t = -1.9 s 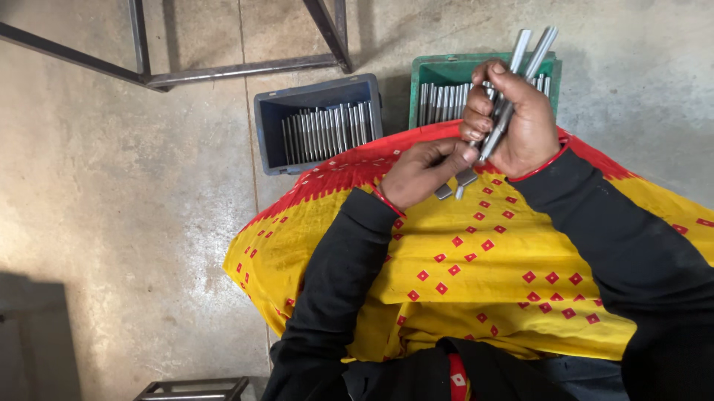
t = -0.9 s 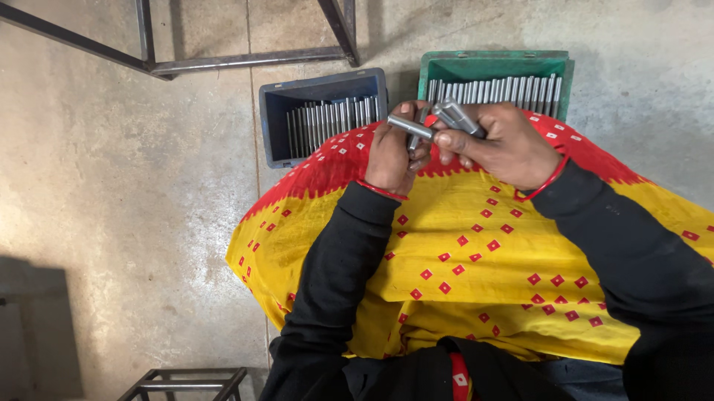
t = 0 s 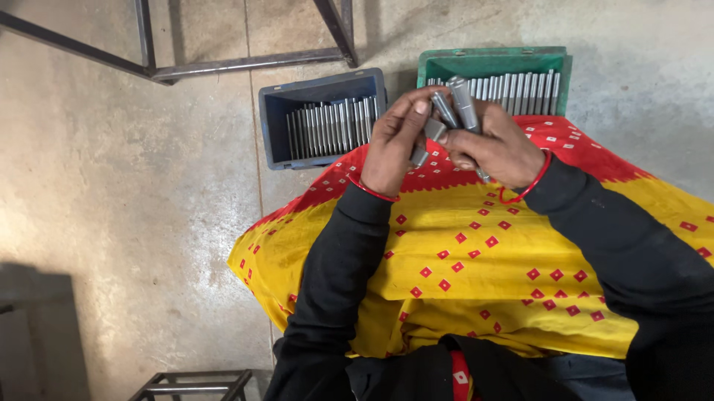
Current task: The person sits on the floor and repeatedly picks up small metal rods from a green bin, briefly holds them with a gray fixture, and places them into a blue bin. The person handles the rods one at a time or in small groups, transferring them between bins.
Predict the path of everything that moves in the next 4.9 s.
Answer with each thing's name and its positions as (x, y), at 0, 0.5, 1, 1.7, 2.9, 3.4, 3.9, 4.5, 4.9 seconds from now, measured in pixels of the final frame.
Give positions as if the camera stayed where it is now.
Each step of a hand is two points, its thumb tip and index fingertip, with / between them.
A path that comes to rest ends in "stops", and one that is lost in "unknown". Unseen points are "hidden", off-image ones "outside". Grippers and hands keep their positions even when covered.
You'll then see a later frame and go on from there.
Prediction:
gray notched metal gauge: (428, 139) (406, 125) (428, 133) (420, 146) (507, 214) (504, 223) (442, 204) (448, 183) (441, 159)
bunch of steel rods: (461, 115) (471, 112) (449, 121) (471, 126) (392, 119) (386, 127) hidden hidden hidden
bunch of steel rods: hidden hidden hidden hidden hidden hidden hidden (465, 111) (490, 96)
left hand: (419, 108)/(436, 105) (389, 94)/(414, 93) (417, 100)/(436, 113) (396, 112)/(423, 121) (493, 173)/(514, 191) (488, 182)/(510, 200) (422, 163)/(448, 178) (430, 144)/(455, 158) (421, 126)/(445, 134)
right hand: (442, 136)/(446, 144) (456, 110)/(451, 121) (439, 146)/(445, 145) (459, 115)/(454, 118) (380, 135)/(388, 118) (378, 135)/(359, 117) (452, 99)/(451, 87) (448, 125)/(461, 91) (474, 88)/(476, 93)

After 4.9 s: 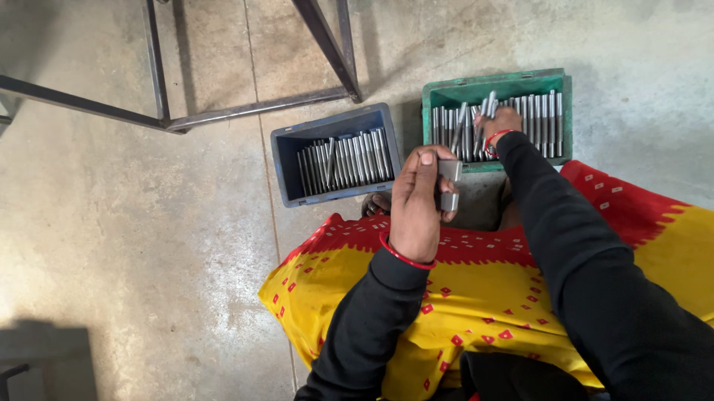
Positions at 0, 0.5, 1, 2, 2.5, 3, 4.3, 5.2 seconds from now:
gray notched metal gauge: (447, 184) (440, 137) (433, 156) (432, 167) (448, 165) (427, 154) (452, 166) (436, 161)
bunch of steel rods: (486, 117) (522, 62) (465, 154) (476, 164) (466, 163) (486, 163) (469, 175) (475, 156)
left hand: (425, 154)/(449, 160) (418, 128)/(433, 117) (423, 142)/(439, 149) (425, 146)/(442, 150) (435, 138)/(450, 150) (412, 129)/(434, 138) (434, 134)/(448, 146) (405, 142)/(433, 146)
right hand: (471, 111)/(472, 115) (519, 61)/(502, 55) (459, 163)/(453, 154) (465, 166)/(455, 176) (448, 193)/(461, 186) (457, 185)/(478, 181) (440, 203)/(470, 174) (462, 157)/(461, 133)

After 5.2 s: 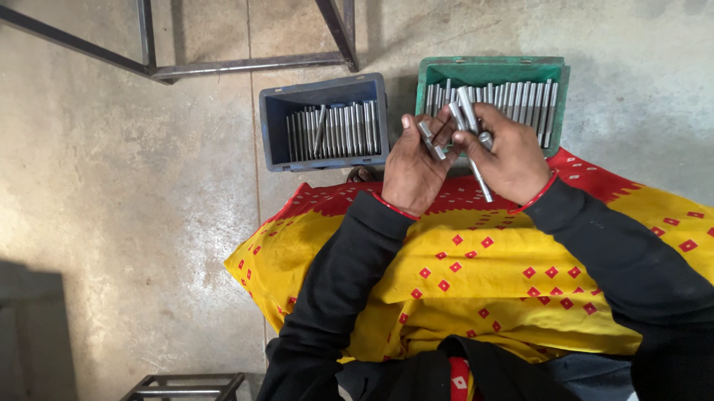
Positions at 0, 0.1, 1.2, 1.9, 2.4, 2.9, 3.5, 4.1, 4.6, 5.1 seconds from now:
gray notched metal gauge: (432, 141) (436, 147) (443, 151) (450, 152) (455, 154) (441, 146) (385, 172) (516, 218) (491, 216) (494, 224)
bunch of steel rods: (471, 139) (459, 146) (456, 161) (448, 166) (449, 170) (449, 134) (471, 126) (436, 102) (389, 129) (380, 135)
left hand: (402, 118)/(430, 125) (407, 122)/(437, 125) (425, 129)/(444, 138) (431, 122)/(451, 141) (429, 124)/(454, 127) (407, 111)/(422, 93) (351, 135)/(386, 149) (493, 169)/(519, 195) (461, 176)/(490, 204) (463, 190)/(489, 217)
right hand: (459, 139)/(460, 115) (455, 148)/(452, 115) (470, 154)/(446, 122) (455, 181)/(456, 166) (459, 140)/(445, 140) (449, 154)/(437, 146) (455, 118)/(453, 126) (430, 105)/(426, 95) (374, 146)/(385, 137) (364, 147)/(344, 140)

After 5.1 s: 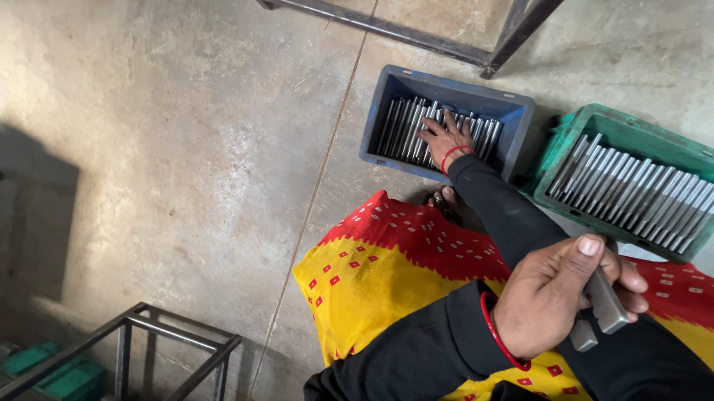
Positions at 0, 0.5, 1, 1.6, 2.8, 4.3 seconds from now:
gray notched metal gauge: (597, 306) (519, 263) (534, 260) (543, 207) (543, 197) (524, 182)
bunch of steel rods: hidden hidden (553, 165) (546, 157) (571, 200) (599, 224)
left hand: (572, 255)/(593, 295) (493, 208)/(527, 245) (509, 205)/(539, 234) (515, 184)/(530, 187) (543, 164)/(552, 181) (521, 146)/(537, 158)
right hand: (436, 146)/(416, 131) (552, 127)/(551, 119) (539, 155)/(555, 137) (534, 146)/(553, 142) (565, 211)/(563, 208) (582, 207)/(575, 203)

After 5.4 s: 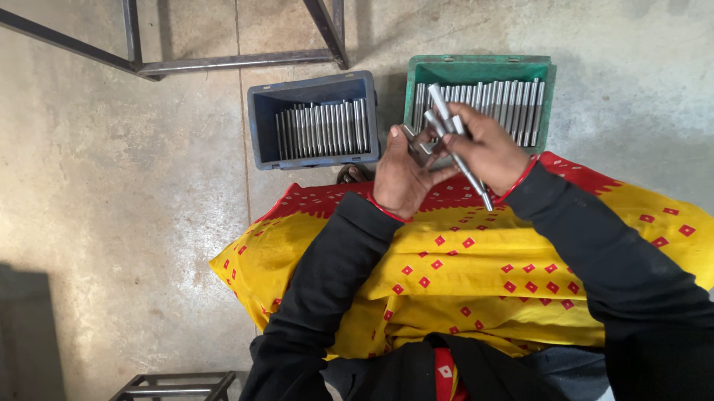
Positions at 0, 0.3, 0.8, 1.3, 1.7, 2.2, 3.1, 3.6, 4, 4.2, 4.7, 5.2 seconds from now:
gray notched metal gauge: (414, 141) (407, 143) (415, 146) (430, 160) (433, 157) (435, 153) (391, 139) (374, 193) (493, 232) (510, 233) (474, 230) (491, 219)
bunch of steel rods: (455, 143) (429, 154) (435, 162) (429, 174) (433, 171) (436, 175) (448, 150) (463, 119) (463, 117) (423, 101) (356, 130) (360, 130)
left hand: (391, 127)/(420, 127) (383, 128)/(424, 123) (395, 123)/(422, 131) (418, 129)/(435, 147) (418, 129)/(438, 144) (417, 123)/(434, 137) (358, 111)/(394, 113) (341, 152)/(376, 165) (465, 179)/(499, 209) (490, 183)/(514, 218) (439, 180)/(474, 213) (460, 181)/(488, 208)
right hand: (447, 139)/(433, 113) (434, 159)/(429, 128) (505, 72)/(490, 53) (445, 164)/(440, 145) (437, 180)/(451, 150) (430, 185)/(452, 153) (438, 148)/(427, 145) (451, 106)/(448, 110) (450, 110)/(447, 105) (418, 103)/(410, 94) (334, 143)/(349, 123) (353, 135)/(350, 128)

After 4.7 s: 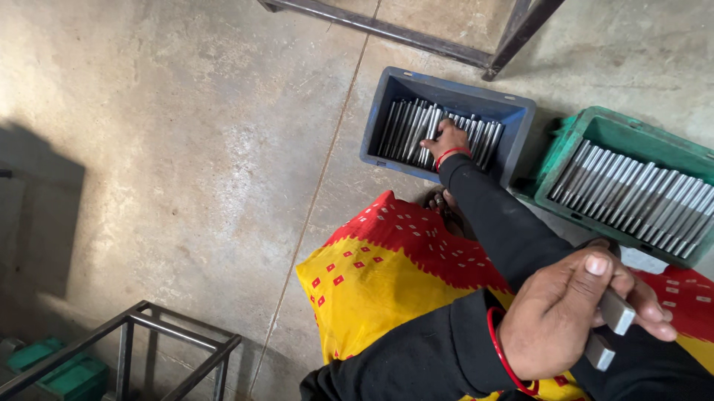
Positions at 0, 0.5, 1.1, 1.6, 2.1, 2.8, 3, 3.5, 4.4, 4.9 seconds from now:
gray notched metal gauge: (608, 329) (612, 314) (578, 327) (527, 290) (584, 258) (577, 183) (581, 174) (549, 179) (556, 176) (566, 185)
pair of steel rods: hidden hidden hidden hidden (631, 205) outside outside (599, 192) (642, 168) (612, 184)
left hand: (587, 256)/(609, 306) (590, 257)/(611, 299) (554, 276)/(578, 312) (504, 230)/(537, 267) (568, 259)/(574, 220) (565, 165)/(586, 160) (566, 151)/(594, 155) (546, 155)/(565, 160) (546, 155)/(566, 161) (557, 162)/(576, 173)
right hand: (416, 137)/(439, 122) (443, 140)/(442, 130) (403, 158)/(397, 146) (426, 153)/(416, 135) (609, 179)/(642, 164) outside outside (588, 195)/(596, 193) (636, 174)/(635, 134) (604, 205)/(610, 194)

